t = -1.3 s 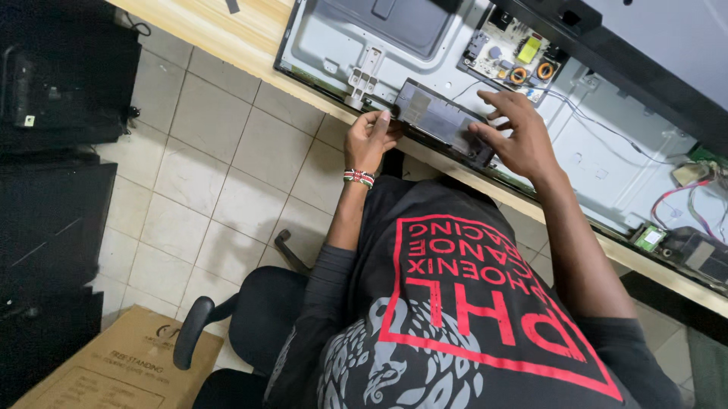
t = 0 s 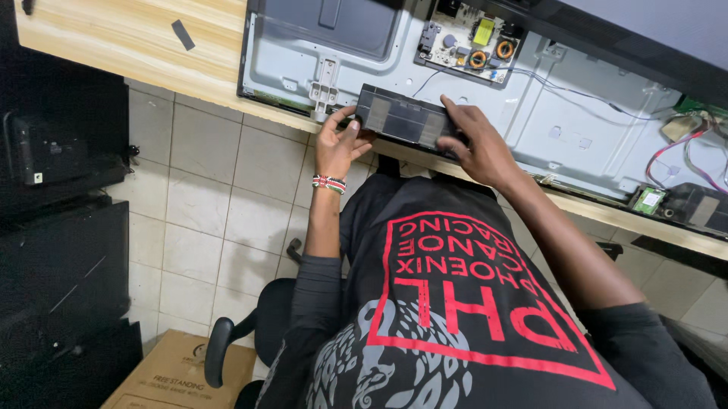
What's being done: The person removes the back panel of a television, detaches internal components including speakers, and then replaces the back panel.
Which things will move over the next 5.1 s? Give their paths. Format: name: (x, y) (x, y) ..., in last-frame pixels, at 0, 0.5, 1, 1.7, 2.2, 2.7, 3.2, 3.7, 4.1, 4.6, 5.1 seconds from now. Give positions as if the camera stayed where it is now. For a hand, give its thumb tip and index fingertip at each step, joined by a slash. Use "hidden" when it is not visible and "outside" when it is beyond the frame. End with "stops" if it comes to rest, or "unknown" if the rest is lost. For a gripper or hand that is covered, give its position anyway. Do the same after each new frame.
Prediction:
dark gray TV back panel: (637, 34) (637, 34) (637, 34) outside outside outside outside (668, 94) (649, 81) (635, 80) (631, 85)
left hand: (355, 124)/(351, 110) (356, 121)/(353, 109) (343, 135)/(345, 117) (443, 13)/outside outside outside (355, 119)/outside (348, 167)/(416, 72) (348, 156)/(408, 65) (356, 153)/(400, 64) (354, 154)/(400, 61)
right hand: (438, 143)/(444, 98) (434, 151)/(435, 97) (451, 158)/(475, 99) outside outside outside outside (726, 279)/outside (715, 265)/outside (705, 260)/outside (701, 258)/outside

